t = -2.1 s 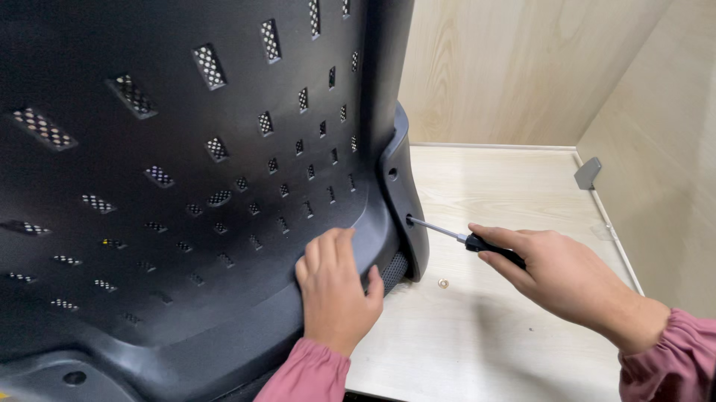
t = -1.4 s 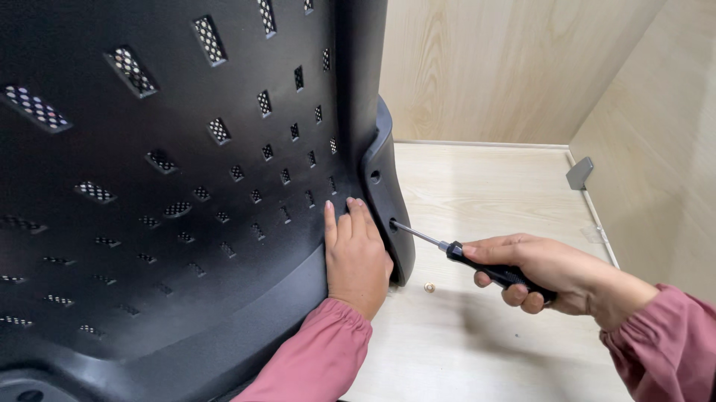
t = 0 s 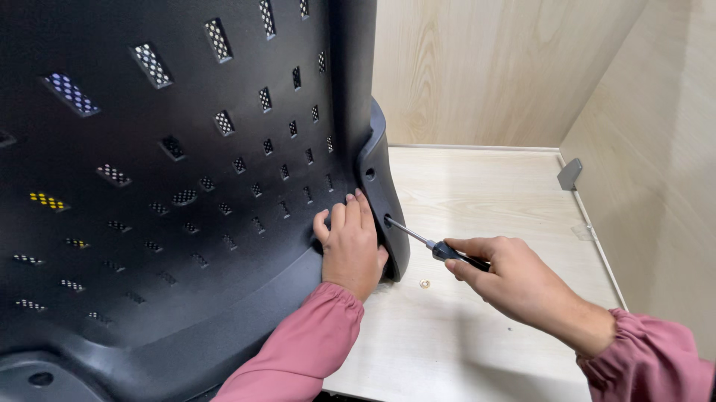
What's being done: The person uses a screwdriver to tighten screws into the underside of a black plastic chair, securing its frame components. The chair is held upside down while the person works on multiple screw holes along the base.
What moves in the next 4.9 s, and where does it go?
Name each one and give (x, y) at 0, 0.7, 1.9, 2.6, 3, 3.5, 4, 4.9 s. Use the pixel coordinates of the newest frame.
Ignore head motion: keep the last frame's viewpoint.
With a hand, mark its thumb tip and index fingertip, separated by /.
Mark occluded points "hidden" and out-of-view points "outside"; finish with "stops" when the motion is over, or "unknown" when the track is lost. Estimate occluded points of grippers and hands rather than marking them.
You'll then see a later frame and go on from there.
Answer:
black-handled screwdriver: (443, 251) (451, 209) outside outside outside outside outside outside
black plastic chair: (196, 188) (194, 210) (205, 244) (203, 243) (204, 240) (202, 241) (189, 235) (176, 232)
left hand: (379, 245)/(357, 191) outside outside outside/(153, 391) outside/(146, 384) outside/(142, 382) (97, 401)/(132, 373) (90, 400)/(131, 377)
right hand: (444, 262)/(443, 249) (436, 222)/(438, 230) outside outside outside outside outside outside

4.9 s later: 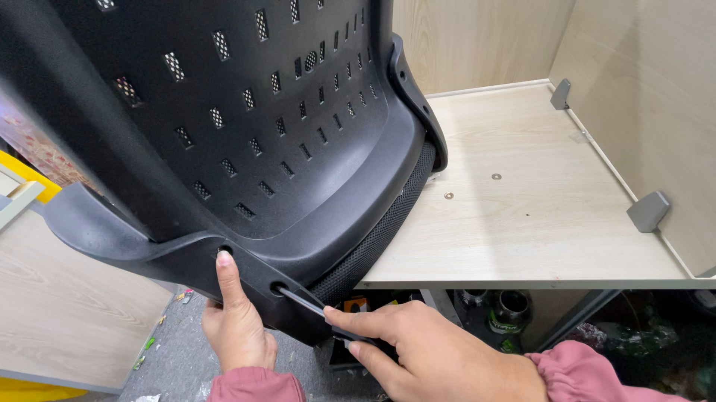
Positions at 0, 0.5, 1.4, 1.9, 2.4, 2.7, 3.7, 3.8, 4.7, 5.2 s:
black-handled screwdriver: (339, 329) (335, 325) (353, 323) (337, 326) (350, 313) (343, 329) (331, 309) (331, 309) (350, 324) (353, 319)
right hand: (361, 350)/(330, 315) (352, 352)/(320, 314) (373, 316)/(345, 304) (355, 342)/(328, 307) (364, 307)/(332, 306) (358, 349)/(331, 310) (371, 347)/(334, 311) (370, 347)/(333, 312) (369, 323)/(341, 304) (374, 313)/(347, 302)

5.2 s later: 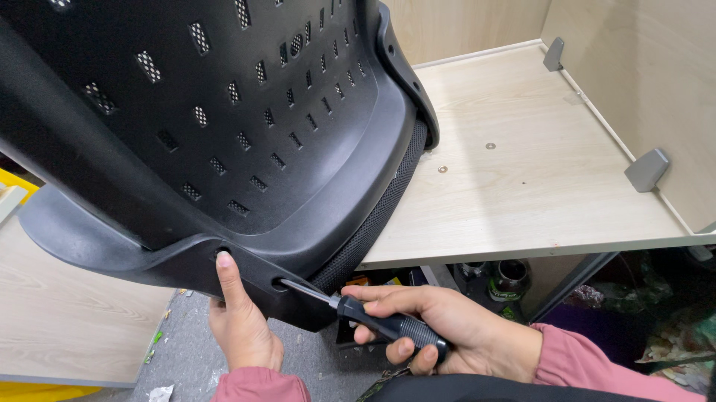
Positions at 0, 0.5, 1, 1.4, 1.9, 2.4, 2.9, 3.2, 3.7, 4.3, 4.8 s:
black-handled screwdriver: (356, 310) (348, 319) (347, 318) (328, 307) (349, 314) (340, 318) (342, 315) (341, 320) (323, 306) (291, 300) (289, 295)
left hand: (222, 260)/(235, 263) (220, 261)/(233, 263) (222, 263)/(236, 266) (219, 261)/(234, 261) (220, 261)/(234, 260) (216, 263)/(231, 261) (216, 262)/(230, 262) (199, 270)/(224, 260) (195, 268)/(211, 253) (203, 271)/(213, 254) (204, 269)/(214, 251)
right hand: (377, 305)/(349, 293) (365, 344)/(336, 305) (364, 340)/(330, 301) (359, 341)/(326, 306) (361, 299)/(335, 311) (364, 358)/(338, 298) (360, 318)/(332, 310) (357, 356)/(340, 298) (348, 335)/(327, 273) (301, 320)/(290, 270) (296, 333)/(291, 274)

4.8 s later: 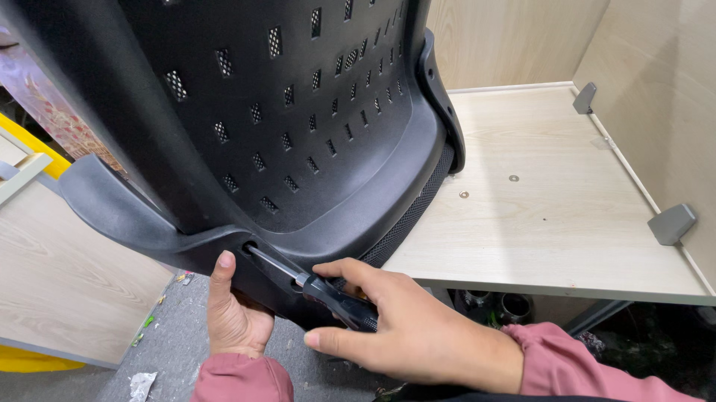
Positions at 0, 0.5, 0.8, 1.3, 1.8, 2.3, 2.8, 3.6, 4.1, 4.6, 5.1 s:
left hand: (229, 254)/(237, 238) (228, 255)/(242, 242) (229, 257)/(239, 242) (223, 253)/(225, 238) (220, 253)/(234, 237) (222, 251)/(234, 236) (218, 251)/(228, 235) (222, 256)/(231, 231) (225, 258)/(221, 232) stops
right hand: (324, 326)/(320, 268) (340, 294)/(314, 303) (363, 256)/(328, 300) (349, 332)/(325, 276) (351, 323)/(331, 273) (335, 306)/(319, 274) (333, 338)/(326, 292) (341, 272)/(330, 304) (343, 332)/(329, 275) (341, 302)/(322, 300) (342, 315)/(335, 271)

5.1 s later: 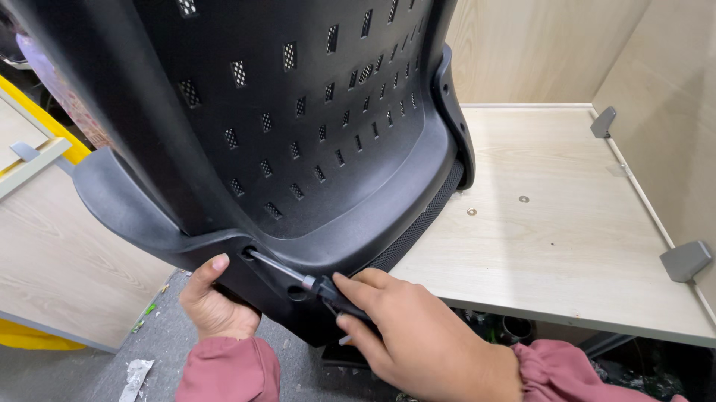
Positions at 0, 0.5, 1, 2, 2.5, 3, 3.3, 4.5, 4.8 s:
black-handled screwdriver: (323, 289) (318, 301) (327, 287) (508, 197) (503, 198) (496, 176) (503, 162) (514, 160) (515, 154)
black plastic chair: (293, 157) (295, 152) (292, 158) (289, 158) (285, 151) (291, 126) stops
left hand: (223, 259)/(222, 229) (224, 264)/(229, 231) (213, 258)/(223, 241) (256, 251)/(220, 249) (262, 253)/(189, 262) (451, 217)/(442, 216) (399, 178)/(435, 203) stops
right hand: (337, 325)/(333, 279) (330, 327)/(318, 297) (336, 287)/(339, 313) (489, 209)/(489, 219) (499, 217)/(501, 221) (483, 188)/(484, 194) (504, 169)/(506, 159) (520, 155)/(509, 160) (524, 144)/(509, 155)

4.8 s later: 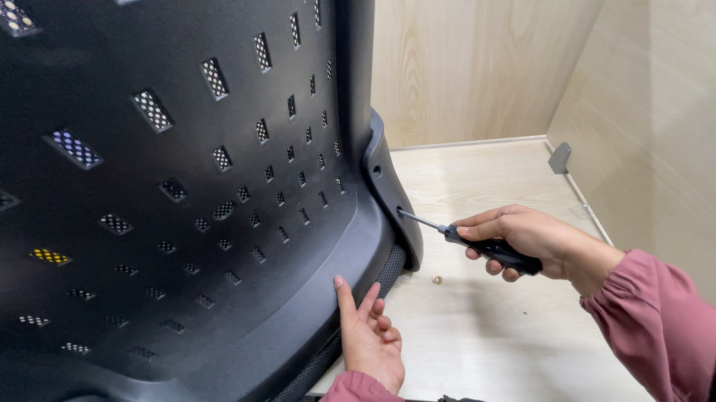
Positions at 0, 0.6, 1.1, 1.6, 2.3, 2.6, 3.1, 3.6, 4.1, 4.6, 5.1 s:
black-handled screwdriver: (456, 234) (441, 256) (440, 253) (453, 255) (460, 244) (461, 241) (464, 245) (461, 241) (455, 239) (451, 237) (455, 241)
left hand: (335, 277)/(378, 286) (375, 228)/(383, 232) (357, 219)/(371, 219) (368, 226)/(386, 227) (393, 250)/(416, 257) (381, 260)/(394, 268) (367, 242)/(389, 247) (355, 238)/(394, 246) (353, 231)/(395, 235) (346, 235)/(400, 238) (349, 237)/(401, 237)
right hand: (462, 228)/(452, 232) (443, 261)/(439, 250) (442, 260)/(432, 251) (457, 261)/(448, 254) (463, 260)/(453, 241) (468, 261)/(453, 239) (474, 265)/(457, 244) (469, 257)/(456, 235) (467, 260)/(448, 227) (462, 247)/(448, 226) (471, 249)/(455, 228)

